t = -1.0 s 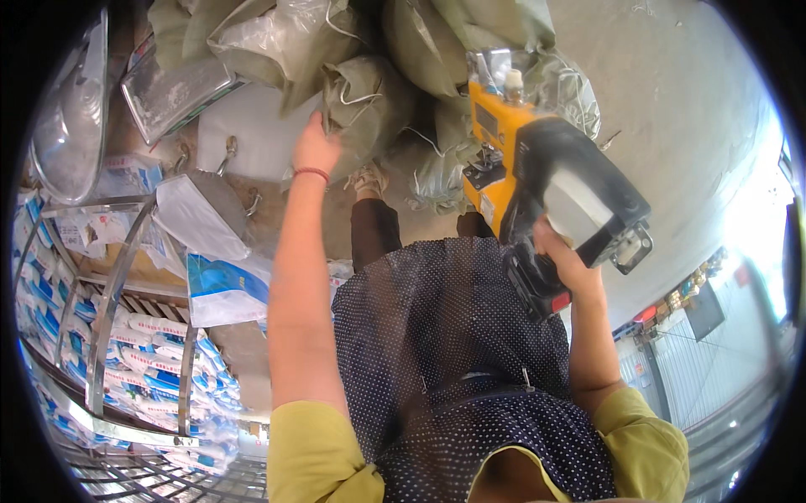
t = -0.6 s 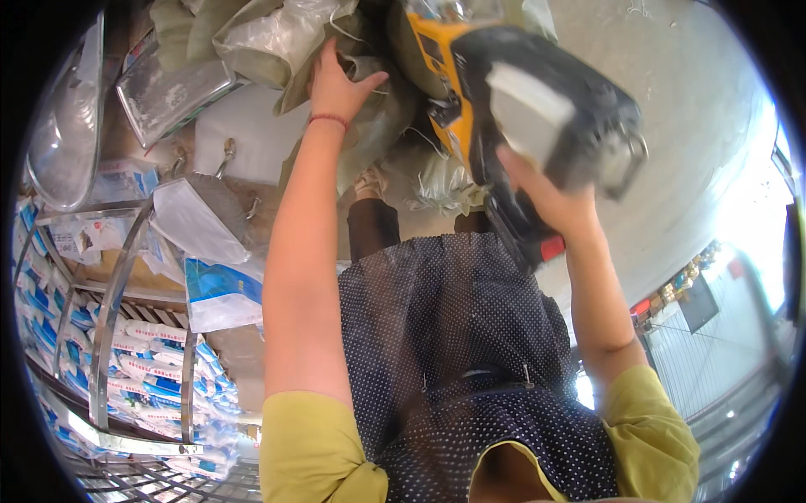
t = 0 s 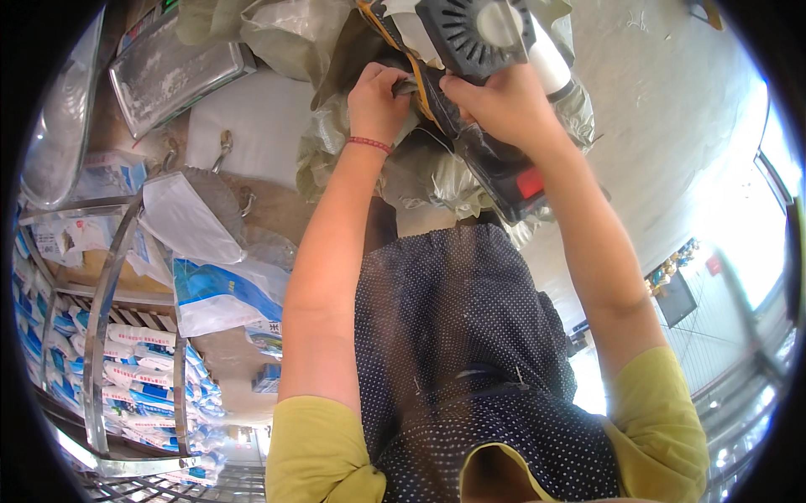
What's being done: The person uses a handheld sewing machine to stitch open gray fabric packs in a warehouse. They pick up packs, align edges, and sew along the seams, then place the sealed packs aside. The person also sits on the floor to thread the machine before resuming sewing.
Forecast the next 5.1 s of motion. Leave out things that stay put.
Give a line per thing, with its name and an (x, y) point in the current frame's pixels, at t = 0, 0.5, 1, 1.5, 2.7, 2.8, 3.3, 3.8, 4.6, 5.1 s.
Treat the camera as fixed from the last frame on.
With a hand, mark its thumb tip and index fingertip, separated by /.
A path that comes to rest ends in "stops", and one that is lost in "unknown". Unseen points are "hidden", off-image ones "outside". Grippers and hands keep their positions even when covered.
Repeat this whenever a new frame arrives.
yellow and black handheld sewing machine: (472, 75) (460, 85) (422, 123) (388, 146) (567, 228) (574, 239) (571, 286) (575, 308) (689, 233) (722, 148)
gray-green woven sack: (390, 145) (385, 131) (347, 127) hidden (377, 110) stops
left hand: (406, 88)/(406, 75) (406, 95)/(401, 70) (326, 160)/(335, 142) (288, 131)/(323, 125) (292, 303)/(293, 299) (295, 323)/(297, 320) (365, 363)/(361, 357) (391, 351)/(388, 335) (546, 310)/(538, 303) (565, 265)/(558, 258)
right hand: (449, 87)/(475, 98) (436, 89)/(456, 105) (416, 144)/(420, 141) (396, 176)/(397, 170) (552, 261)/(562, 236) (563, 267)/(569, 248) (558, 300)/(560, 293) (563, 304)/(563, 299) (678, 239)/(677, 239) (714, 168)/(712, 165)

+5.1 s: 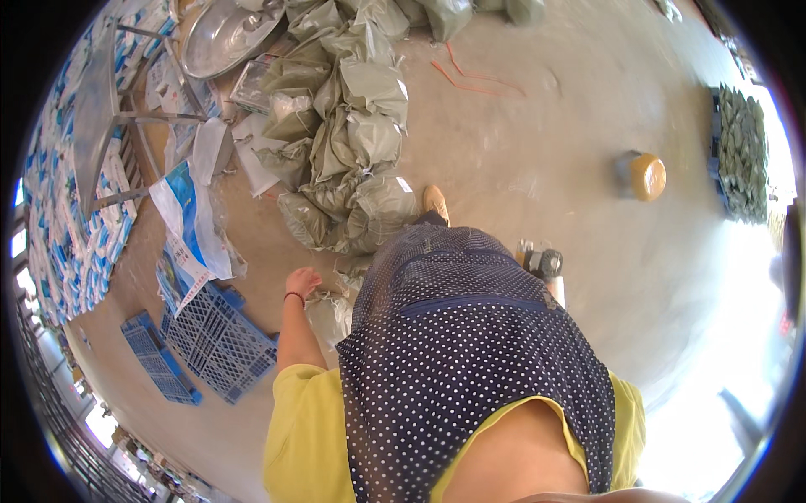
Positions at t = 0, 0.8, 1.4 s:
yellow and black handheld sewing machine: (544, 267) (466, 63) (452, 54)
gray-green woven sack: (373, 140) (373, 140) (397, 101)
left hand: (309, 267)/(312, 269) (355, 93)/(344, 95) (385, 70)/(381, 67)
right hand: (528, 285)/(532, 287) (472, 75)/(476, 72) (456, 62)/(459, 58)

